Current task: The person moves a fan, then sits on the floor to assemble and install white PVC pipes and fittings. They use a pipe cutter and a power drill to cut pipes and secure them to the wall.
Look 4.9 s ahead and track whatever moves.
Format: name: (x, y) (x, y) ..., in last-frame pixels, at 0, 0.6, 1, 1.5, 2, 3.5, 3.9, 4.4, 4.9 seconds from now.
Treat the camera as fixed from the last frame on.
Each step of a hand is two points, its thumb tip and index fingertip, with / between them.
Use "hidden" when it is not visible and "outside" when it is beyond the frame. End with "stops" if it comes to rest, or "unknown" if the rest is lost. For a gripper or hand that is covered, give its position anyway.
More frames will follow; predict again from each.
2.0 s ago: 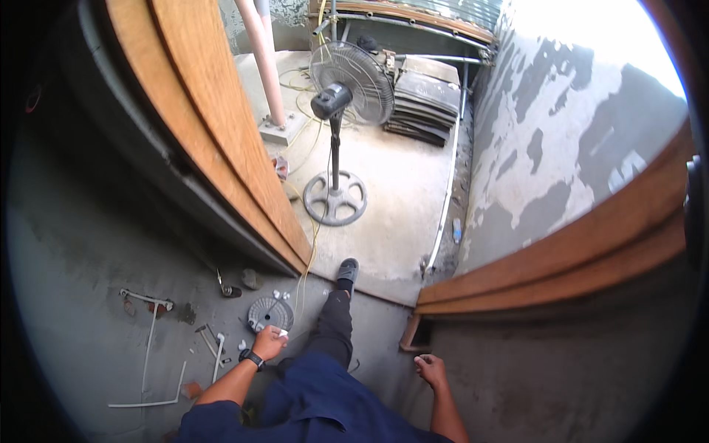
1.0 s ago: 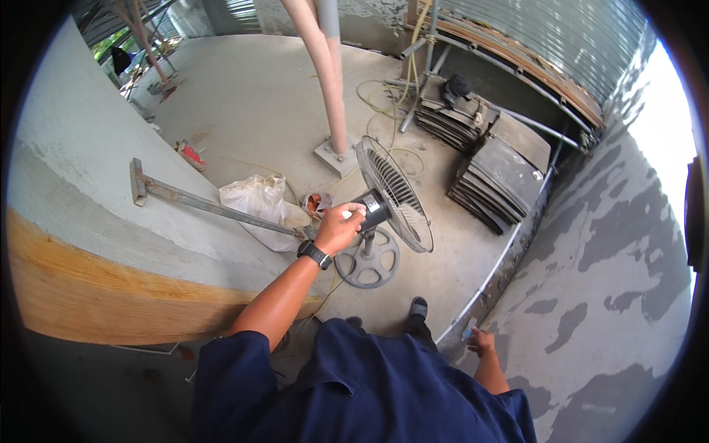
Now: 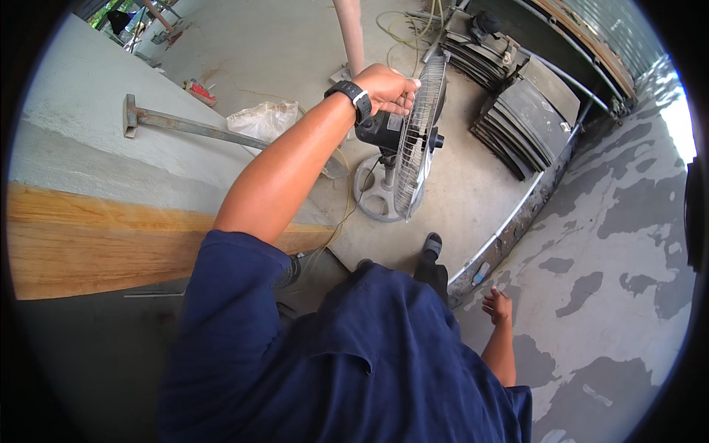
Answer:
grey pedestal fan: (405, 135) (406, 179) (411, 202) (418, 198) (412, 204) (403, 199) (403, 199) (407, 196) (409, 195)
white pipe elbow fitting: (415, 83) (432, 138) (422, 180) hidden hidden hidden hidden hidden hidden
left hand: (420, 85)/(414, 92) (434, 143)/(425, 143) (428, 175)/(425, 173) (413, 186)/(412, 187) (421, 186)/(422, 185) (394, 358)/(395, 362) (383, 355)/(384, 360) (398, 357)/(396, 358) (404, 358)/(407, 358)
right hand: (494, 287)/(490, 291) (472, 319)/(468, 323) (499, 287)/(494, 290) (443, 158)/(441, 155) (429, 167)/(425, 159) (489, 222)/(492, 225) (461, 168)/(461, 169) (422, 166)/(425, 157) (423, 148)/(425, 149)

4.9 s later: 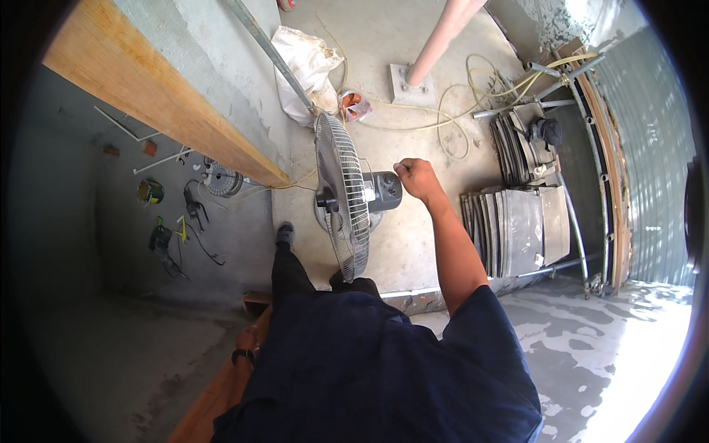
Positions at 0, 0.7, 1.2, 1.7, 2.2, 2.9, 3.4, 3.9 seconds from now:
left hand: (255, 326)/(257, 328) (256, 325)/(259, 327) (249, 315)/(249, 316) (253, 325)/(253, 327) (251, 321)/(251, 323) (249, 323)/(249, 326) (243, 317)/(243, 318) (243, 319)/(244, 323)
right hand: (397, 168)/(399, 171) (404, 175)/(398, 170) (383, 183)/(398, 183) (386, 184)/(396, 181) (388, 186)/(393, 179) (386, 184)/(396, 181) (387, 183)/(395, 172) (412, 190)/(414, 193)

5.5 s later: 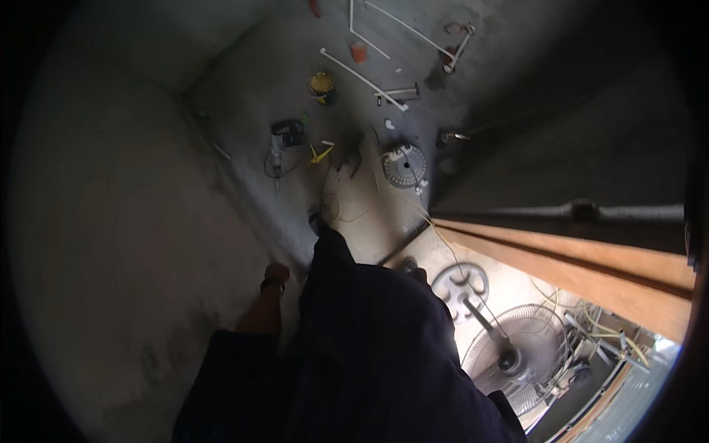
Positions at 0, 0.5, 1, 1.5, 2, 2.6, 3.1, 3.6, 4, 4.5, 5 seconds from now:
white pipe elbow fitting: hidden hidden hidden hidden hidden outside (361, 53) (390, 57) (377, 159) hidden hidden
small white pipe stub: hidden hidden hidden hidden (395, 83) (305, 112) (300, 120) hidden hidden hidden hidden
left hand: (285, 272)/(284, 274) (223, 222)/(226, 218) (221, 180)/(224, 177) (260, 78)/(257, 81) (298, 26)/(294, 27) (348, 2)/(353, 1) (353, 52)/(358, 54) (382, 61)/(386, 60) (370, 159)/(370, 161) (390, 138)/(391, 146) unknown
right hand: (464, 325)/(460, 329) (393, 261)/(393, 268) (361, 175)/(365, 183) (399, 112)/(403, 122) (391, 76)/(392, 86) (309, 108)/(303, 116) (301, 118)/(298, 120) (275, 102)/(269, 103) (341, 146)/(336, 149) (332, 162)/(327, 165) (245, 157)/(241, 162)

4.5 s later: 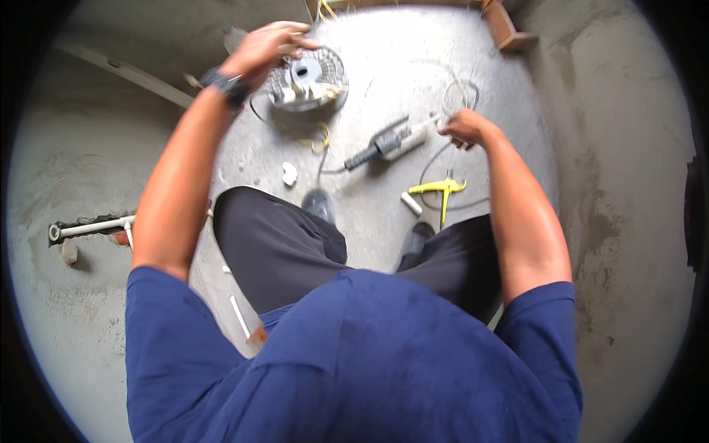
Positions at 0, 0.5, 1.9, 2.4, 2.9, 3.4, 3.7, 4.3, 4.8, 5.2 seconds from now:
white pipe elbow fitting: hidden hidden hidden hidden hidden hidden hidden hidden (171, 115) (160, 35)
electric pipe welding iron: (390, 143) (390, 143) (390, 143) (390, 143) (390, 143) (390, 143) (390, 143) (390, 143) (388, 139) (416, 102)
black U-shaped metal stand: (390, 128) (390, 128) (390, 128) (390, 128) (390, 128) (390, 128) (390, 128) (390, 128) (390, 128) (416, 99)

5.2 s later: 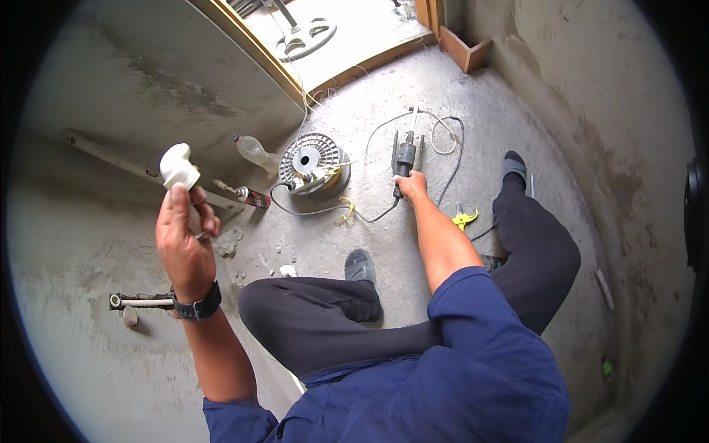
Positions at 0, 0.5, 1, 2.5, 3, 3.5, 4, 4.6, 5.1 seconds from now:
white pipe elbow fitting: (178, 166) (221, 115) (256, 140) (279, 150) (385, 269) (391, 274) (393, 273) (392, 273) (389, 247)
electric pipe welding iron: (405, 155) (377, 174) (388, 224) (384, 229) stops
short white pipe piece: (429, 247) (429, 247) (429, 247) hidden (420, 248) (402, 254) (398, 256) (392, 251) hidden
left hand: (169, 191)/(193, 174) (215, 128)/(244, 134) (260, 148)/(273, 150) (285, 158)/(291, 165) (383, 280)/(373, 275) (392, 285)/(381, 275) (393, 283)/(385, 275) (393, 283)/(384, 275) (388, 259)/(385, 251)
right hand: (394, 179)/(403, 179) (375, 209)/(377, 208) (382, 250)/(389, 256) (416, 256)/(422, 254) (435, 257)/(437, 254) (418, 266)/(419, 260) (414, 267)/(417, 261) (401, 255)/(405, 256) (415, 231)/(423, 234)

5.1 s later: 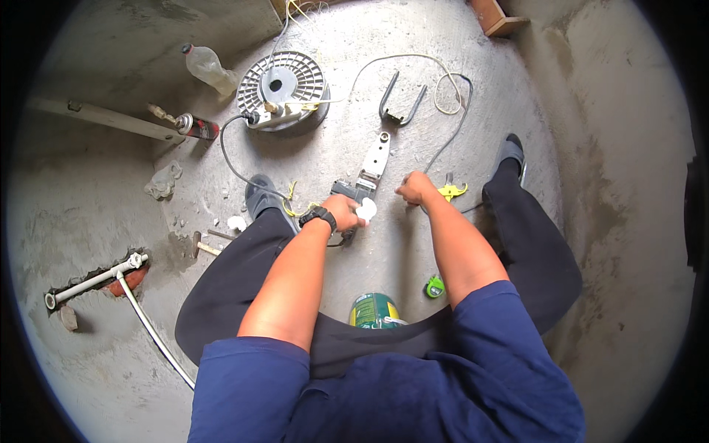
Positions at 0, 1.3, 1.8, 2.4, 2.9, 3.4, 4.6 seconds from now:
white pipe elbow fitting: (366, 209) (350, 156) (354, 150) (350, 194) hidden hidden hidden
left hand: (365, 225)/(358, 211) (345, 169)/(341, 153) (351, 160)/(346, 152) (343, 202)/(341, 192) (330, 202)/(326, 194) (333, 208)/(346, 195) (333, 217)/(349, 195)
right hand: (394, 192)/(402, 196) (395, 137)/(396, 127) (393, 137)/(396, 137) (395, 135)/(398, 136) (398, 136)/(398, 135) (401, 137)/(399, 137) (392, 138)/(401, 138)

